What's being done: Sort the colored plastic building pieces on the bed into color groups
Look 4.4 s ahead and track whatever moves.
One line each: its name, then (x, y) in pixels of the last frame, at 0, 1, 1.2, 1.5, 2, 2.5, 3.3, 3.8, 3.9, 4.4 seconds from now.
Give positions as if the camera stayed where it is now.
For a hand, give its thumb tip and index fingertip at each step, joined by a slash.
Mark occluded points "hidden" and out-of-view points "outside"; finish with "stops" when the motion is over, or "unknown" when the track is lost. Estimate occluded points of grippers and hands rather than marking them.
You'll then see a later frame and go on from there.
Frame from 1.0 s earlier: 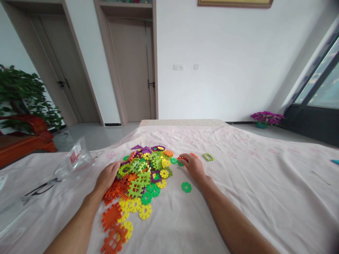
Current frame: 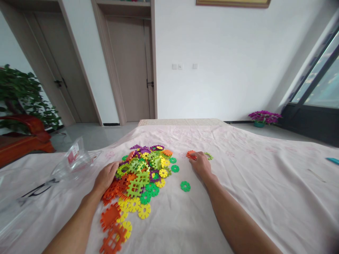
green snowflake disc: (175, 169) (183, 165) (194, 167) (198, 171) (198, 171) (198, 171) (198, 171) hidden hidden hidden
green snowflake disc: (173, 160) (173, 160) (173, 160) (173, 160) (173, 160) (175, 166) (198, 168) hidden hidden hidden
green snowflake disc: (185, 186) (185, 186) (185, 186) (185, 186) (185, 186) (185, 186) (185, 186) (185, 187) (184, 187) (198, 169)
right hand: (192, 159)/(191, 155) (184, 162)/(184, 163) (193, 164)/(194, 165) (199, 164)/(199, 166) (183, 162)/(179, 158) (176, 166)/(173, 164) (199, 165)/(195, 164) (187, 191)/(183, 182) (186, 191)/(183, 182) (200, 170)/(200, 169)

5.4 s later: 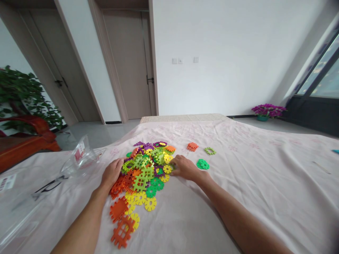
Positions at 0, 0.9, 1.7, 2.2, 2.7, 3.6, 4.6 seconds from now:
lime green toothed ring: (173, 166) (205, 148) (218, 153) stops
yellow snowflake disc: (168, 159) (168, 159) (168, 159) (167, 162) (184, 155) (200, 163) (200, 162)
right hand: (171, 175)/(171, 165) (209, 146)/(207, 146) (201, 151)/(198, 150) (169, 165)/(170, 162) (187, 153)/(187, 156) (169, 162)/(170, 158) (204, 157)/(202, 158)

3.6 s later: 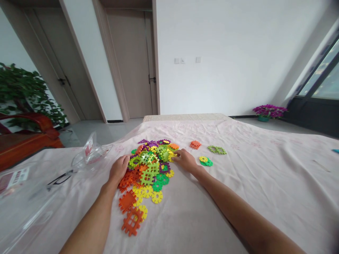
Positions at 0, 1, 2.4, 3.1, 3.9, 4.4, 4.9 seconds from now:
yellow snowflake disc: (203, 159) (203, 159) (203, 155) stops
right hand: (174, 158)/(174, 155) (207, 155)/(206, 155) (209, 152)/(210, 149) (204, 161)/(204, 159) (203, 151)/(202, 152) (194, 148)/(194, 149) (173, 148)/(173, 146)

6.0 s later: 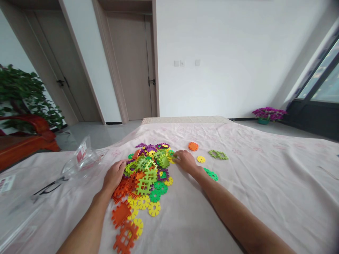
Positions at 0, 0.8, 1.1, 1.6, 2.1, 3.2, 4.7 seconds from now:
lime green window piece: (169, 156) (216, 152) (215, 148) (215, 154) (215, 154) hidden hidden
lime green square piece: hidden (164, 162) (164, 162) (164, 162) (167, 164) (215, 154) hidden
lime green toothed ring: (213, 153) (213, 153) (213, 153) (213, 153) (213, 153) hidden (207, 146)
right hand: (174, 159)/(174, 156) (224, 150)/(222, 147) (214, 154)/(211, 152) (179, 159)/(173, 150) (171, 166)/(168, 162) (214, 158)/(211, 152) (211, 147)/(210, 145)

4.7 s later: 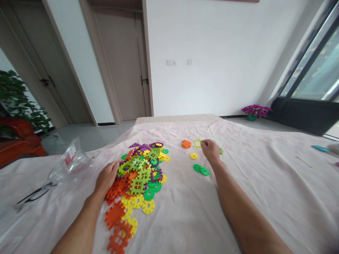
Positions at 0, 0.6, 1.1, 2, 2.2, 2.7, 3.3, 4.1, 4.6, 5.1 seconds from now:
lime green toothed ring: (198, 143) (208, 144) (203, 147) stops
lime green notched piece: hidden hidden (154, 162) (155, 162) (158, 160) (182, 155) (207, 149) stops
green snowflake disc: hidden hidden hidden hidden hidden (163, 166) (163, 166) (164, 167) (192, 158) (194, 161)
right hand: (202, 144)/(201, 142) (208, 151)/(205, 147) (173, 155)/(168, 148) (161, 163)/(153, 156) (163, 160)/(157, 157) (208, 148)/(205, 140) (208, 152)/(203, 149) (166, 168)/(166, 163) (193, 156)/(192, 157) (179, 155)/(177, 154)

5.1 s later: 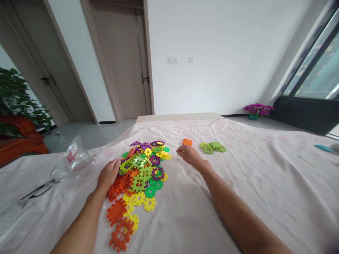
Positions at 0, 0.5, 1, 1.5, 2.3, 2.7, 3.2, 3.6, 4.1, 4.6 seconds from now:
yellow snowflake disc: (163, 155) (161, 155) (162, 155) (183, 151) (191, 153) stops
yellow snowflake disc: (168, 157) (168, 157) (168, 157) (168, 157) (168, 159) (170, 156) (188, 151) (189, 152) (190, 152) hidden
yellow snowflake disc: hidden hidden hidden (164, 159) (164, 159) (164, 159) (164, 159) (164, 159) (166, 160) (174, 153)
right hand: (180, 153)/(178, 153) (162, 158)/(161, 156) (164, 157)/(162, 156) (185, 149)/(182, 148) (169, 162)/(169, 157) (174, 156)/(171, 154) (191, 149)/(189, 148) (183, 150)/(181, 150) (168, 161)/(168, 158) (177, 152)/(176, 152)

